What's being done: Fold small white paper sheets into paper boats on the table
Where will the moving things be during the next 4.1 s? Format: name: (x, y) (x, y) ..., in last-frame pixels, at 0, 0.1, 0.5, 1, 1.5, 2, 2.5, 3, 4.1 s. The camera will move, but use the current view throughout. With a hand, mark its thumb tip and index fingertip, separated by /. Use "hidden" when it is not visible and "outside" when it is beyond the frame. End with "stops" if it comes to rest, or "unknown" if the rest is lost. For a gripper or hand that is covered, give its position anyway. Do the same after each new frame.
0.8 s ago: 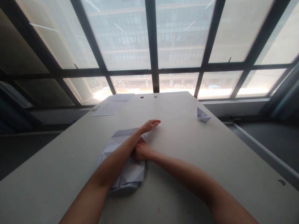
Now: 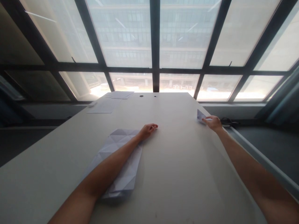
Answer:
white paper boat / creased sheet: (201, 117) (201, 117) (164, 123) (160, 136) (160, 137) (160, 135) (163, 134) (161, 133) (167, 138)
left hand: (157, 128)/(159, 127) (157, 127)/(158, 128) (157, 123)/(156, 118) (161, 128)/(161, 126) (164, 130)/(163, 130) (154, 123)/(157, 127) (159, 125)/(161, 128) (159, 125)/(161, 126) (163, 130)/(163, 132)
right hand: (203, 120)/(205, 119) (203, 123)/(203, 122) (169, 130)/(169, 131) (167, 130)/(169, 123) (165, 133)/(161, 129) (169, 129)/(168, 133) (171, 126)/(171, 129) stops

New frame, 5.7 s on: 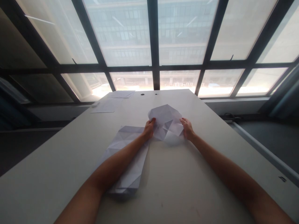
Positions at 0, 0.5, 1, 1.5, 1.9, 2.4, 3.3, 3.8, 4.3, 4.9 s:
white paper boat / creased sheet: (166, 123) (167, 121) (174, 123) (168, 127) (132, 149) (119, 162) (122, 158) (126, 138) (121, 144) (121, 144)
left hand: (156, 118)/(157, 119) (153, 117)/(152, 123) (158, 117)/(158, 117) (147, 118)/(151, 116) (100, 159)/(112, 153) (95, 160)/(107, 156) (135, 136)/(136, 129) (156, 127)/(156, 120) (156, 127)/(156, 122) (156, 131)/(160, 129)
right hand: (180, 119)/(179, 119) (183, 119)/(183, 121) (191, 117)/(190, 118) (183, 116)/(183, 118) (150, 120)/(152, 122) (133, 137)/(136, 132) (115, 191)/(114, 169) (120, 167)/(120, 150) (153, 142)/(151, 144) (176, 126)/(175, 123)

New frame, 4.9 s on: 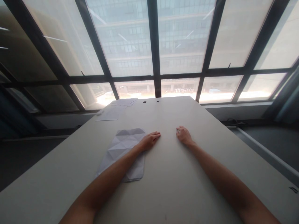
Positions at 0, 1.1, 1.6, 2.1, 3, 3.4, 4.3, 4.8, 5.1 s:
white paper boat / creased sheet: (123, 152) (123, 152) (123, 152) (123, 152) (123, 152) (125, 152) (126, 155) (133, 156) (137, 157)
left hand: (158, 138)/(162, 136) (159, 140)/(162, 135) (159, 140)/(162, 135) (158, 139)/(162, 135) (147, 134)/(148, 129) (146, 135)/(150, 130) (143, 129)/(150, 122) (156, 135)/(159, 129) (156, 133)/(156, 129)
right hand: (178, 132)/(177, 129) (182, 131)/(183, 129) (182, 131)/(183, 129) (182, 131)/(183, 129) (182, 131)/(183, 129) (182, 131)/(183, 129) (183, 131)/(183, 129) (165, 138)/(163, 130) (158, 147)/(154, 136)

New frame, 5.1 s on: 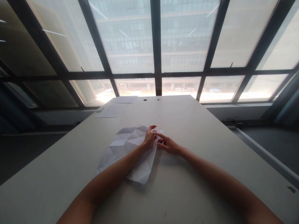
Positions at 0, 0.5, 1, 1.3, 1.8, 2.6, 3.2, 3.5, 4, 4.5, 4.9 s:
white paper boat / creased sheet: (138, 154) (158, 147) (165, 141) (165, 142) (167, 144) (168, 147) (168, 147) (167, 147) (172, 141) stops
left hand: (156, 131)/(156, 127) (149, 125)/(151, 121) (149, 134)/(153, 129) (148, 135)/(151, 135) (165, 136)/(165, 130) (166, 137)/(168, 131) (165, 136)/(164, 129) (163, 134)/(164, 129) (165, 137)/(167, 132) stops
right hand: (158, 145)/(154, 134) (169, 130)/(168, 134) (176, 130)/(173, 128) (177, 129)/(173, 128) (176, 130)/(174, 126) (170, 132)/(171, 127) (171, 132)/(172, 124) (163, 139)/(161, 131) (171, 133)/(171, 127) (169, 136)/(168, 130) (168, 137)/(167, 130)

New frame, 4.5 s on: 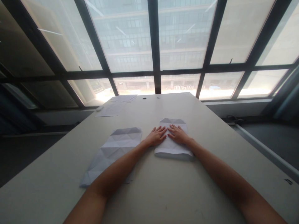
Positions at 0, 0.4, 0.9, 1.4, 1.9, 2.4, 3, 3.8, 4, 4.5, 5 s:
white paper boat / creased sheet: (173, 139) (173, 139) (174, 139) (173, 137) (175, 136) (175, 136) (175, 138) (173, 136) (172, 137) (169, 132) (172, 129)
left hand: (166, 136)/(168, 129) (166, 136)/(168, 129) (166, 136)/(168, 130) (164, 135)/(166, 129) (166, 136)/(167, 129) (164, 134)/(166, 132) (167, 136)/(167, 130) (165, 133)/(167, 133) (164, 128)/(164, 129) (157, 122)/(158, 122) (163, 125)/(158, 120)
right hand: (168, 134)/(167, 128) (168, 135)/(167, 128) (175, 135)/(174, 128) (171, 142)/(167, 134) (177, 135)/(177, 128) (178, 134)/(177, 132) (175, 138)/(174, 130) (178, 133)/(177, 133) (180, 128)/(181, 126) (180, 127)/(180, 128) (183, 125)/(183, 126)

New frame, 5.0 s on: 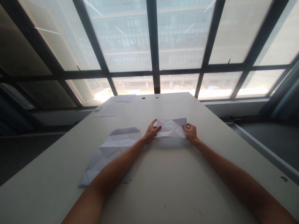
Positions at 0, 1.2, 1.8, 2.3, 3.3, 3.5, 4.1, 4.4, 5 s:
white paper boat / creased sheet: (171, 128) (173, 136) (171, 139) stops
left hand: (162, 125)/(157, 120) (169, 140)/(171, 132) (170, 142)/(173, 132) stops
right hand: (182, 125)/(182, 126) (180, 131)/(181, 122) (171, 136)/(171, 130) (173, 136)/(173, 129) (173, 134)/(174, 128) (177, 132)/(180, 126) (176, 134)/(174, 128) (170, 139)/(167, 131) (175, 133)/(177, 127)

